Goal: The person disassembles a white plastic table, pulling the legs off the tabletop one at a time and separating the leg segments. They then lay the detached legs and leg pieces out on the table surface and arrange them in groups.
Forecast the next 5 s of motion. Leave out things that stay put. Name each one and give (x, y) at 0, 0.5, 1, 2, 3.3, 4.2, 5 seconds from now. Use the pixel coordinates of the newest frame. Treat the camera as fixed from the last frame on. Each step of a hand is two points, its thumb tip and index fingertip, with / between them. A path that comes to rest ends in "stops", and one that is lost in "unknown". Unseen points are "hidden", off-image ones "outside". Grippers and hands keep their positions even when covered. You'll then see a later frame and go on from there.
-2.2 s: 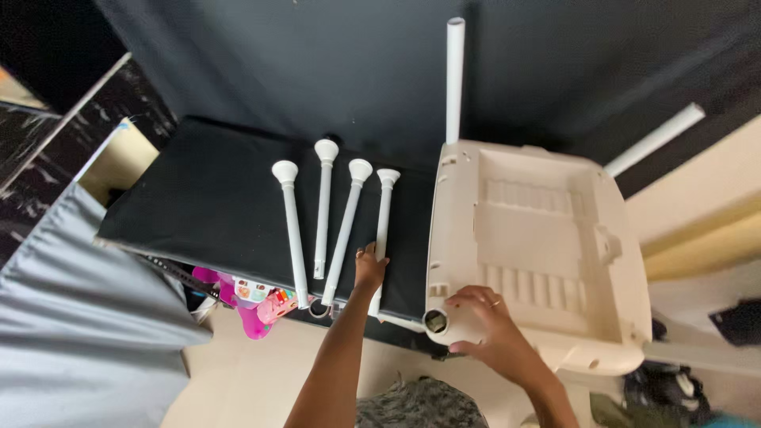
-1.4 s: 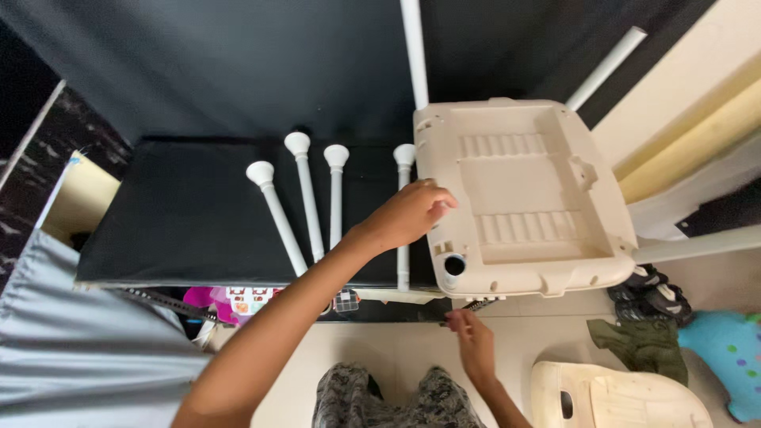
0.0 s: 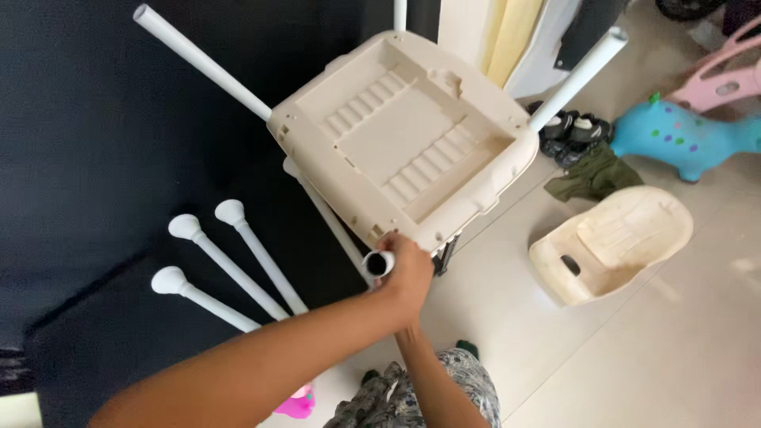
white plastic tabletop: (402, 140) (399, 147) (403, 143) (412, 160) (415, 145) stops
left hand: (376, 271)/(385, 267) (373, 272)/(394, 266) (390, 287)/(408, 267) (394, 292)/(414, 265) (392, 279)/(403, 267) (384, 280)/(411, 261) (384, 281)/(405, 263)
right hand: (386, 267)/(396, 252) (396, 265)/(402, 255) (406, 272)/(403, 258) (411, 274)/(407, 257) (410, 271)/(406, 256) (409, 268)/(409, 250) (414, 280)/(463, 257)

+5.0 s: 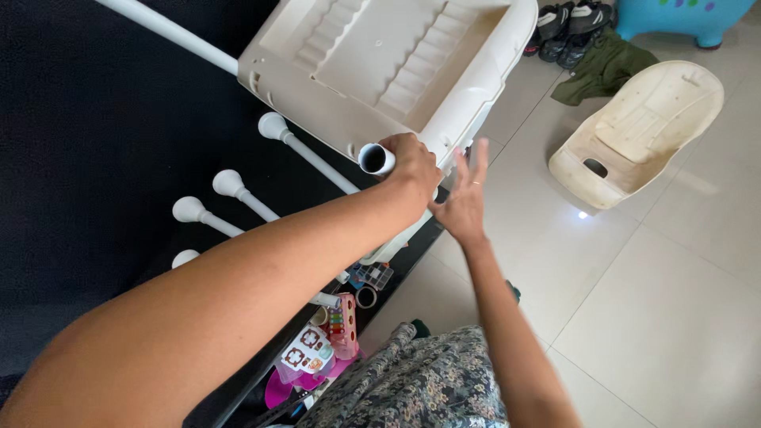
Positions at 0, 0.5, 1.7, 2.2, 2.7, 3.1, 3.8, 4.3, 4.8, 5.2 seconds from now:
white plastic tabletop: (383, 50) (379, 46) (380, 54) (362, 56) stops
left hand: (391, 196)/(409, 175) (386, 234)/(408, 174) (385, 198)/(410, 173) (428, 214)/(436, 192) (538, 73)/(543, 34) outside outside outside outside outside
right hand: (424, 197)/(467, 154) (422, 192)/(442, 144) (419, 185)/(435, 150) (443, 195)/(435, 169) (535, 87)/(529, 76) (479, 111)/(468, 85) (465, 70)/(451, 60) (471, 48)/outside (472, 60)/(464, 11) (471, 71)/(470, 16)

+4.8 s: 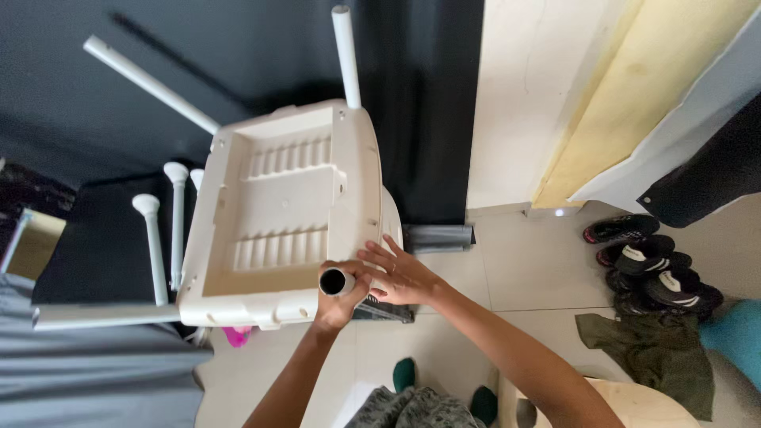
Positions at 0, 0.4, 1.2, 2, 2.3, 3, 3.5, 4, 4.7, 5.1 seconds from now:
white tube leg: (339, 283) (330, 290) (334, 299) (347, 279) (351, 274) (358, 281) (371, 254) (366, 269) (407, 286) (360, 257)
left hand: (367, 279)/(365, 281) (360, 278)/(362, 285) (363, 304)/(321, 279) (360, 311)/(305, 326) (361, 301)/(320, 307) (356, 300)/(318, 308) (353, 305)/(317, 303) (351, 310)/(322, 303) (349, 311)/(323, 299) (364, 296)/(332, 276)
right hand: (369, 292)/(358, 267) (368, 296)/(357, 275) (384, 305)/(352, 275) (314, 303)/(340, 304) (319, 300)/(345, 305) (328, 303)/(337, 311) (325, 254)/(348, 279) (350, 298)/(332, 279) (378, 314)/(397, 314) (326, 304)/(330, 280)

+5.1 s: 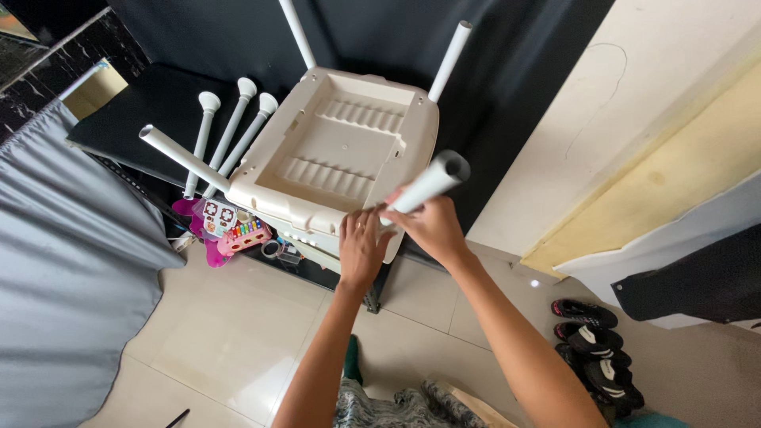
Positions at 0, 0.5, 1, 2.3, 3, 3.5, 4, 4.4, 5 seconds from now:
white tube leg: (419, 194) (439, 172) (418, 241) (422, 240) (431, 176) (523, 228) (443, 151) (339, 138) (329, 147)
left hand: (393, 236)/(377, 209) (404, 220)/(387, 205) (393, 236)/(399, 214) (371, 252)/(365, 206) (368, 248)/(366, 209) (368, 247)/(366, 210) (375, 224)/(356, 187) (323, 192)/(307, 182) (215, 188)/(237, 208)
right hand: (383, 214)/(392, 200) (384, 245)/(395, 194) (390, 229)/(385, 204) (386, 230)/(384, 219) (383, 225)/(386, 214) (436, 236)/(437, 225) (382, 192)/(382, 185) (321, 168)/(324, 168) (314, 162)/(323, 162)

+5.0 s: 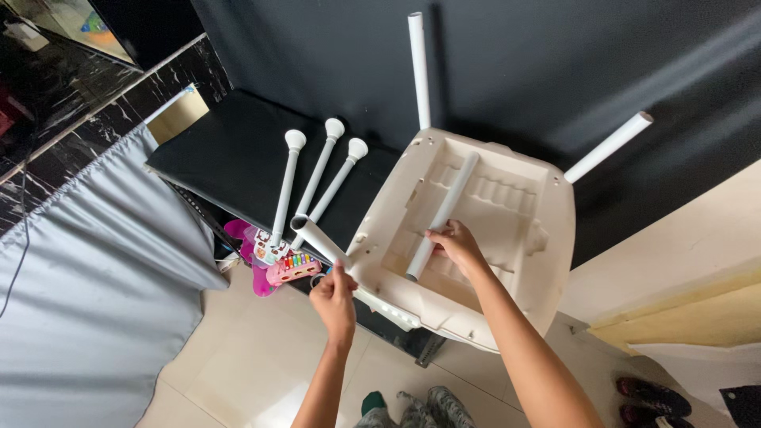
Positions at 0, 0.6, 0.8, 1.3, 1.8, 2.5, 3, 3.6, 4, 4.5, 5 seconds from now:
white tube leg: (321, 241) (332, 244) (326, 241) (332, 239) (332, 232) (334, 232) (331, 228) (331, 232) (331, 227) (328, 230) (320, 223)
left hand: (337, 261)/(354, 284) (345, 270)/(336, 246) (354, 268)/(350, 243) (367, 302)/(365, 293) (360, 290)/(359, 285) (357, 288)/(359, 286) (357, 287)/(361, 285) (358, 288)/(359, 286) (360, 290)/(363, 288) (357, 288)/(361, 287) (354, 290)/(356, 287)
right hand: (428, 231)/(432, 228) (391, 245)/(392, 226) (367, 261)/(367, 242) (338, 274)/(351, 261) (334, 264)/(342, 256) (336, 262)/(344, 256) (335, 252)/(347, 253) (333, 253)/(347, 254) (332, 249)/(347, 253) (322, 251)/(332, 258) (317, 250)/(333, 259)

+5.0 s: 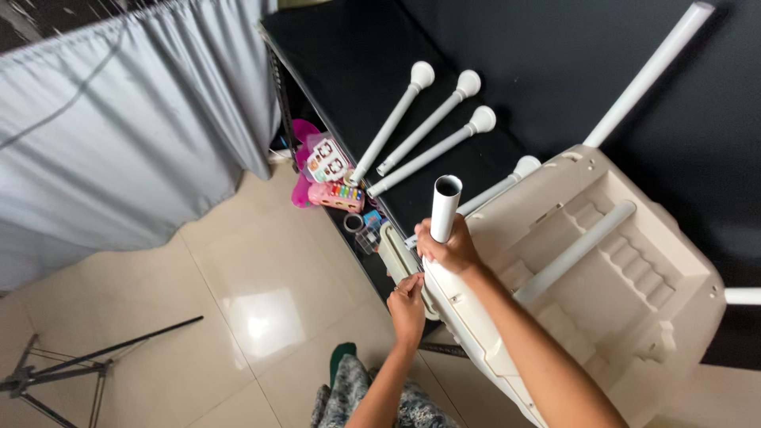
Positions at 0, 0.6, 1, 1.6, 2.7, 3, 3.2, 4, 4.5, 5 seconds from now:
white tube leg: (444, 210) (440, 226) (450, 224) (433, 202) (358, 140) (535, 181) (595, 233) (565, 261) (673, 270) (673, 270)
left hand: (419, 278)/(421, 275) (442, 241)/(425, 228) (450, 205)/(417, 196) (433, 178)/(425, 184) (377, 114)/(358, 116) (506, 146)/(487, 131) (571, 198)/(561, 183) (557, 240)/(550, 222) (753, 324)/outside (556, 149)/(538, 115)
right hand: (415, 230)/(428, 248) (431, 303)/(437, 238) (431, 297)/(440, 242) (436, 299)/(442, 247) (427, 302)/(431, 253) (426, 301)/(482, 249) (428, 297)/(491, 254) (690, 372)/(685, 358) (711, 324)/(720, 314) (651, 244)/(638, 234)

